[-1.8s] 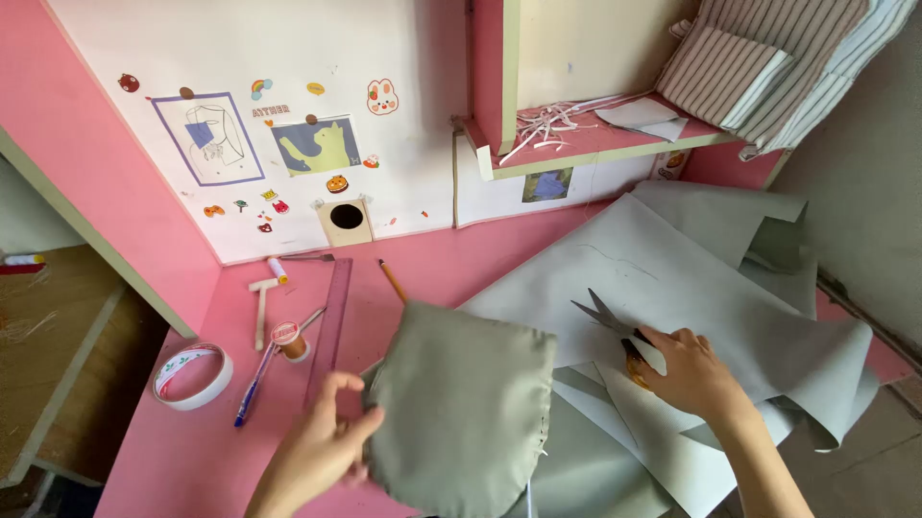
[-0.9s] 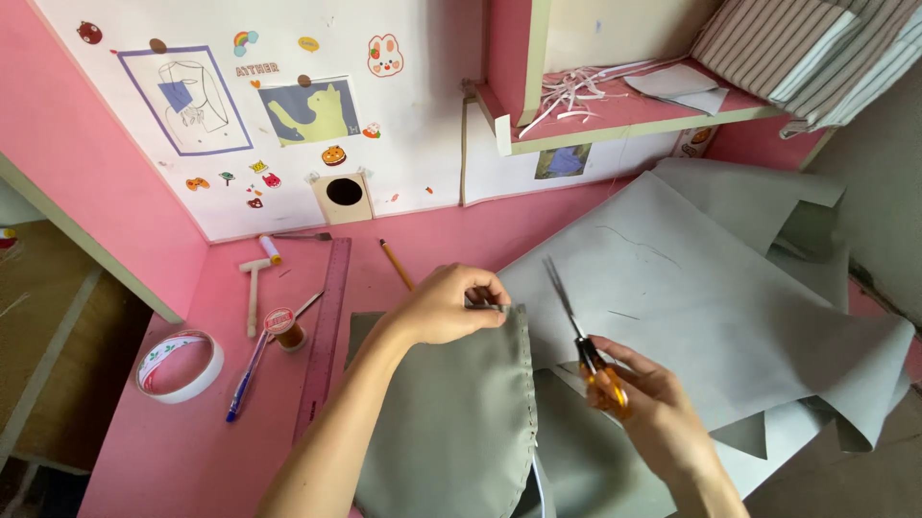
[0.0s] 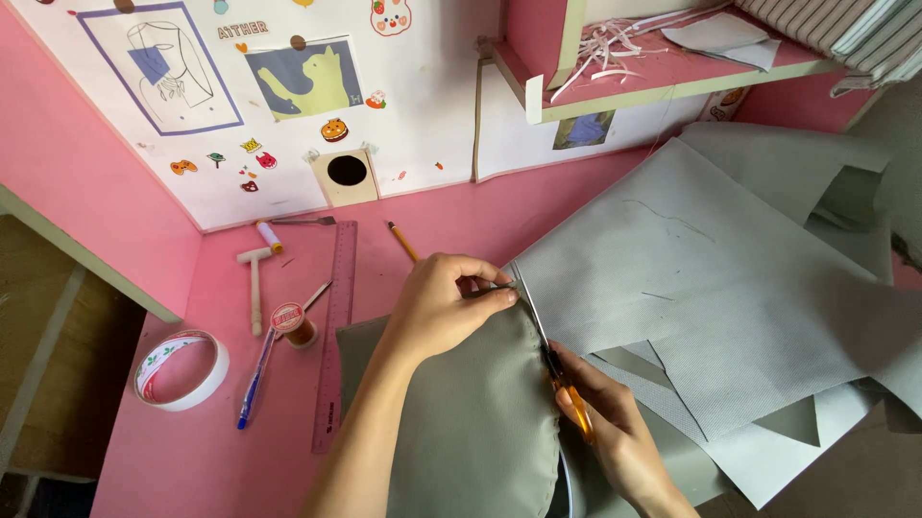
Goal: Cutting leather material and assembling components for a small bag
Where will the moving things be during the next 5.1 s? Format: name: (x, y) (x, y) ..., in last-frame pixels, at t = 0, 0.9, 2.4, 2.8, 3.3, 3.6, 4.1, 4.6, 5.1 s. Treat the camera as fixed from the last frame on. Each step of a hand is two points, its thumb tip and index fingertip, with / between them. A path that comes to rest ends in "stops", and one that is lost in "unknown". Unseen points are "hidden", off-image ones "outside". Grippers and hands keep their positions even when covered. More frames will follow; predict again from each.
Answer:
orange-handled scissors: (555, 366) (554, 359) (544, 362) (542, 362) (542, 364) (544, 363) (539, 364) stops
left hand: (515, 297)/(512, 290) (499, 292)/(496, 289) (495, 287)/(494, 283) (493, 287)/(492, 289) (493, 287)/(490, 290) (497, 296)/(492, 289) (494, 297)/(488, 289) (490, 297)/(488, 295) (489, 295)/(484, 301)

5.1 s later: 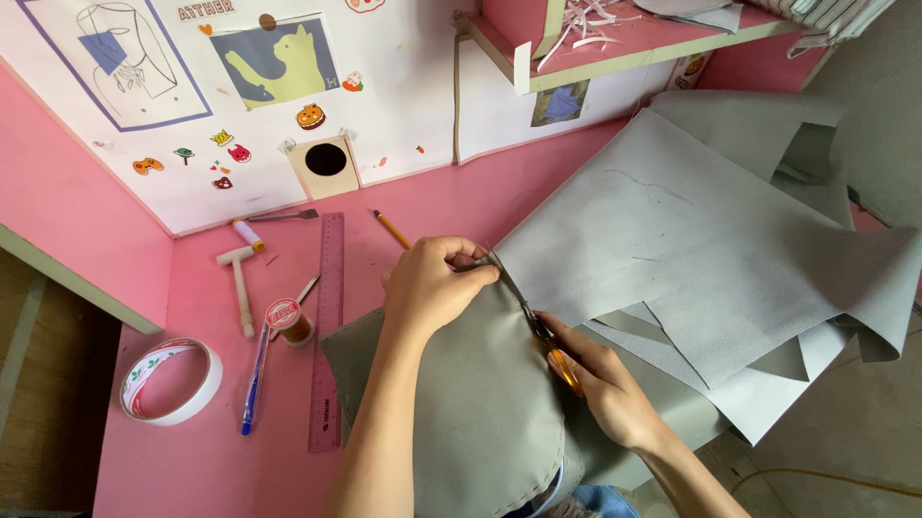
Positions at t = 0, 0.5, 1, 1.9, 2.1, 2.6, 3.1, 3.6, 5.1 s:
olive-green stitched leather bag: (473, 397) (471, 394) (471, 395) (470, 391) (470, 389) (471, 390) (477, 387) (477, 385) (439, 345)
orange-handled scissors: (540, 329) (544, 328) (538, 323) (533, 316) (531, 313) (529, 318) (539, 314) (532, 315) (573, 269)
left hand: (493, 269)/(488, 276) (488, 257)/(488, 265) (490, 257)/(486, 267) (488, 260)/(487, 268) (488, 260)/(488, 268) (492, 262)/(493, 268) (494, 263)/(495, 269) (496, 261)/(498, 269) (483, 291)/(509, 287)
right hand: (555, 353)/(538, 315) (555, 344)/(528, 311) (546, 342)/(528, 307) (540, 334)/(521, 298) (540, 333)/(520, 298) (539, 338)/(522, 302) (561, 332)/(528, 298) (544, 332)/(523, 295) (557, 299)/(575, 275)

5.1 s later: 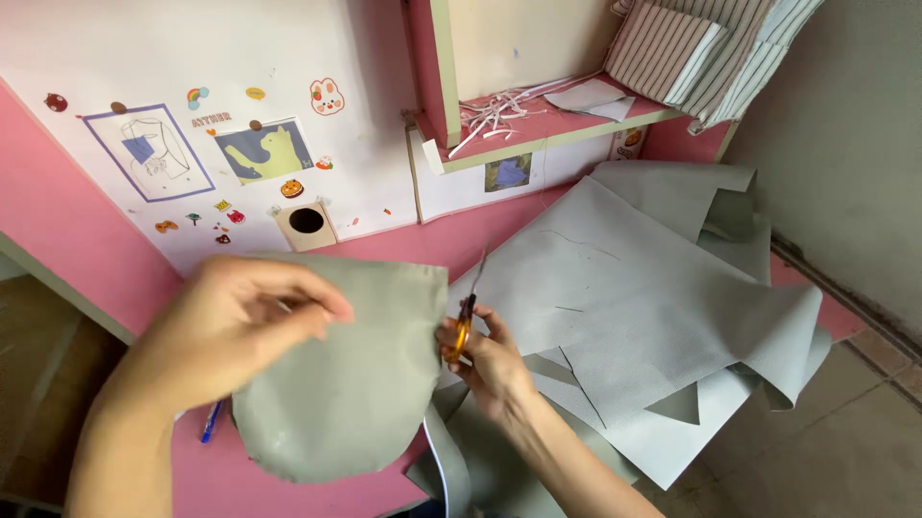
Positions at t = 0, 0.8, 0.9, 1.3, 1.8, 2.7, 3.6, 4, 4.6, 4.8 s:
olive-green stitched leather bag: (346, 368) (362, 375) (349, 365) (405, 458) (399, 431) (394, 401) stops
orange-handled scissors: (465, 311) (493, 296) (478, 303) (421, 319) (442, 324) (468, 365) (464, 364) (464, 367) stops
left hand: (328, 320)/(351, 318) (251, 352)/(261, 335) (250, 400)/(252, 380) (379, 435)/(386, 331) (393, 395)/(404, 357) (377, 362)/(409, 315) (390, 366)/(415, 328) (377, 366)/(408, 321) (384, 368)/(409, 331) (385, 369)/(408, 331)
right hand: (449, 335)/(468, 316) (460, 329)/(493, 307) (455, 335)/(485, 319) (421, 363)/(433, 344) (440, 358)/(441, 321) (465, 377)/(442, 356) (458, 367)/(435, 359) (465, 368)/(440, 346) (463, 379)/(443, 356) (466, 382)/(447, 358)

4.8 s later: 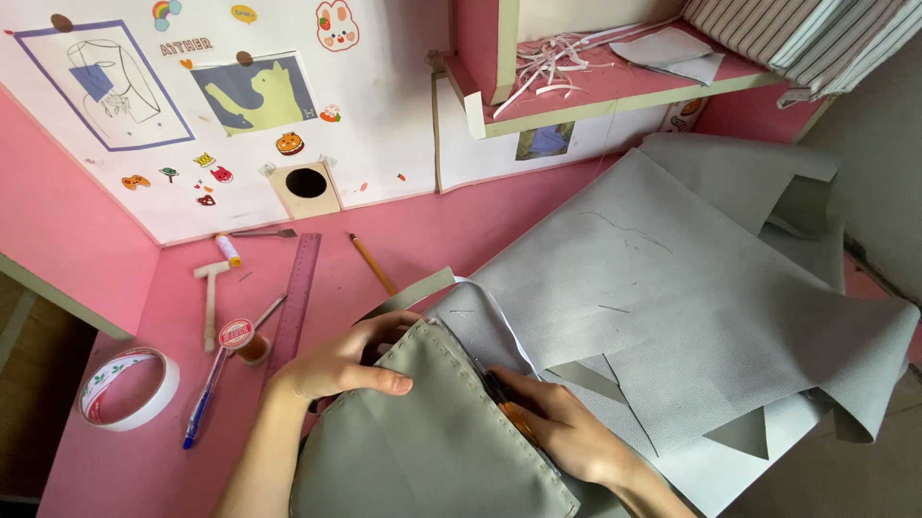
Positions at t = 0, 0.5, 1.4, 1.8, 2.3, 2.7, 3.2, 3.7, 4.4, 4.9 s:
olive-green stitched leather bag: (418, 435) (419, 437) (422, 443) (422, 444) (425, 447) (421, 446) (373, 414) (381, 399) (386, 350) (379, 355)
orange-handled scissors: (496, 390) (496, 386) (494, 389) (492, 383) (494, 386) (521, 369) (565, 300) (578, 320) stops
left hand: (406, 387)/(432, 335) (403, 388)/(435, 335) (413, 384)/(436, 338) (408, 381)/(440, 338) (416, 387)/(445, 346) (404, 391)/(437, 331) (342, 396)/(365, 332) (336, 366)/(378, 332) (338, 359)/(380, 323) (327, 354)/(359, 316)
right hand: (505, 406)/(478, 370) (497, 400)/(466, 371) (497, 402)/(469, 373) (491, 390)/(463, 372) (487, 396)/(465, 385) (512, 378)/(504, 359) (597, 290)/(567, 278) (468, 320)/(468, 327) (576, 24)/(565, 14) (584, 28)/(587, 30)

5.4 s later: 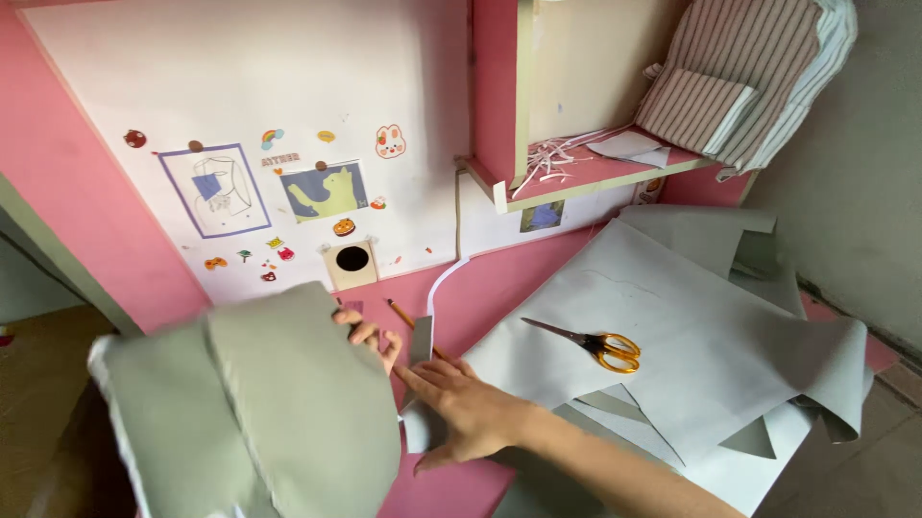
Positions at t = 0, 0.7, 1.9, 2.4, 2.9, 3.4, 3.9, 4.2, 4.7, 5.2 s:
olive-green stitched leather bag: (252, 410) (335, 276) (481, 292) (488, 295) (529, 325) (501, 390) (506, 402) (487, 430) (445, 487) (493, 466)
left hand: (300, 335)/(328, 300) (348, 349)/(376, 304) (426, 343)/(435, 342) (449, 356)/(441, 325) (422, 338)/(379, 303) (489, 436)/(453, 350) (446, 431)/(468, 384) (427, 485)/(417, 454) outside/(358, 479) (433, 466)/(453, 401)
right hand: (421, 476)/(396, 366) (542, 333)/(514, 288) (579, 263)/(554, 281) (549, 317)/(541, 296) (597, 385)/(567, 383) (579, 469)/(534, 473) (554, 431)/(539, 421) (538, 467)/(545, 399) outside (572, 488)/(565, 483)

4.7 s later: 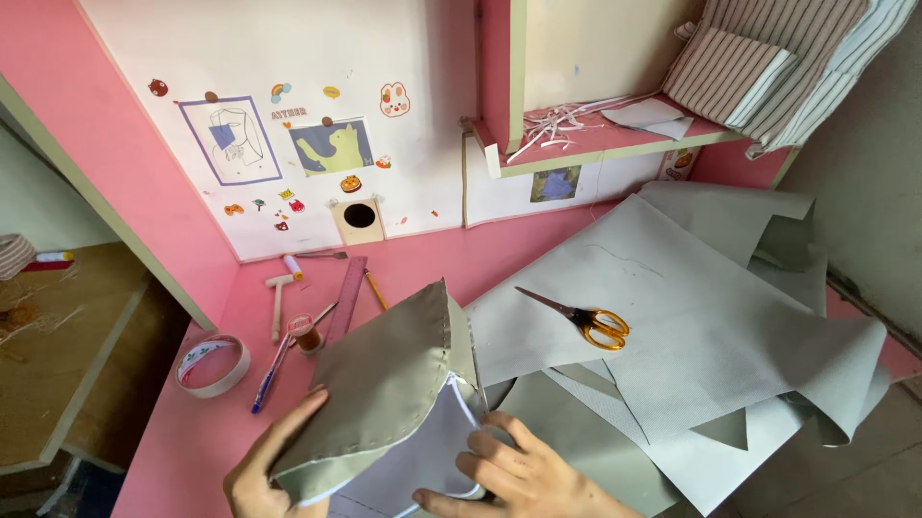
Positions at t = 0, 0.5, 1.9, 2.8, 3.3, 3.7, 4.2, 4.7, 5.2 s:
olive-green stitched leather bag: (389, 410) (432, 398) (473, 314) (543, 306) (582, 277) stops
orange-handled scissors: (581, 318) (581, 318) (599, 333) (612, 347) stops
spool of orange-brown thread: (305, 334) (305, 334) (305, 334) (304, 330) (421, 313) (438, 302) (449, 323) stops
left hand: (314, 433)/(323, 397) (381, 392)/(404, 337) (429, 272)/(409, 269) (326, 329)/(311, 301) (424, 294)/(420, 274) (438, 306)/(427, 304) (420, 311)/(426, 308) (447, 316)/(442, 308) (441, 314)/(439, 310)
right hand: (451, 474)/(414, 496) (511, 430)/(496, 421) (630, 324)/(636, 327) (474, 344)/(460, 297) (422, 315)/(429, 271) (433, 313)/(455, 272) (436, 319)/(448, 281) (450, 313)/(443, 273) (446, 313)/(441, 276)

